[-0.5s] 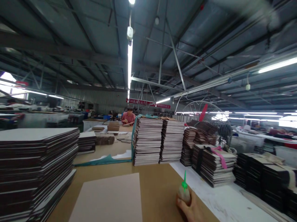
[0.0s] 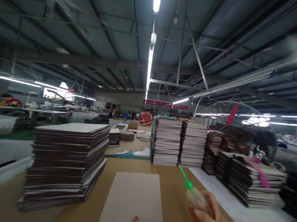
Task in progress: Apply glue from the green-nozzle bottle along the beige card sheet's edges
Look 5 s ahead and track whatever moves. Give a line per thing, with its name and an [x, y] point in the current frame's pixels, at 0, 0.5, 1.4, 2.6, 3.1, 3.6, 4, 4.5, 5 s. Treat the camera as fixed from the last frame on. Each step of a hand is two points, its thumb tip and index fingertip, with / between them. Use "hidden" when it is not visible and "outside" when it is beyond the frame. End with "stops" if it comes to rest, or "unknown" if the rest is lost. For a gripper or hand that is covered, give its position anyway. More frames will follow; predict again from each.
beige card sheet: hidden [137, 204] [136, 201] [134, 199] [138, 204] [137, 199] [137, 202] stops
green-nozzle glue bottle: [199, 202] [183, 201] [138, 216] [173, 197] [147, 204] outside outside outside outside

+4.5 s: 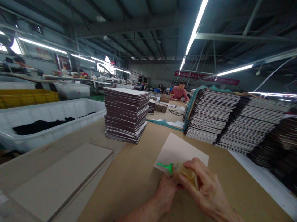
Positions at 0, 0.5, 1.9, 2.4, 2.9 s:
beige card sheet: [181, 158] [182, 159] hidden [184, 159] [184, 165]
green-nozzle glue bottle: [184, 175] [183, 179] [184, 179] [184, 183] [197, 162]
right hand: [183, 176]/[184, 169] [183, 180]/[183, 172] [183, 182]/[183, 172] [185, 186]/[186, 177] [195, 164]/[198, 156]

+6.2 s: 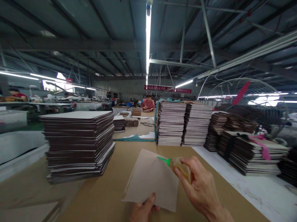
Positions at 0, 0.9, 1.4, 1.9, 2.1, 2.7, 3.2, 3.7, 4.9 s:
green-nozzle glue bottle: [180, 168] [199, 174] [204, 176] [205, 181] [204, 181] [207, 190] [206, 196] [206, 215] [205, 219]
right hand: [179, 171]/[181, 164] [195, 174]/[198, 169] [201, 176]/[204, 171] [202, 180]/[204, 175] [202, 182]/[204, 176] [206, 189]/[209, 184] [204, 199]/[206, 192] [202, 210]/[204, 203] outside/[204, 211]

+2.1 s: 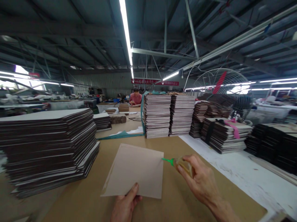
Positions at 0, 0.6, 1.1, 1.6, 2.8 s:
green-nozzle glue bottle: [183, 166] [186, 173] [185, 178] [184, 195] [183, 199]
right hand: [181, 167]/[183, 161] [185, 173]/[188, 167] [183, 182]/[185, 175] [181, 192]/[182, 185] [182, 203]/[182, 192]

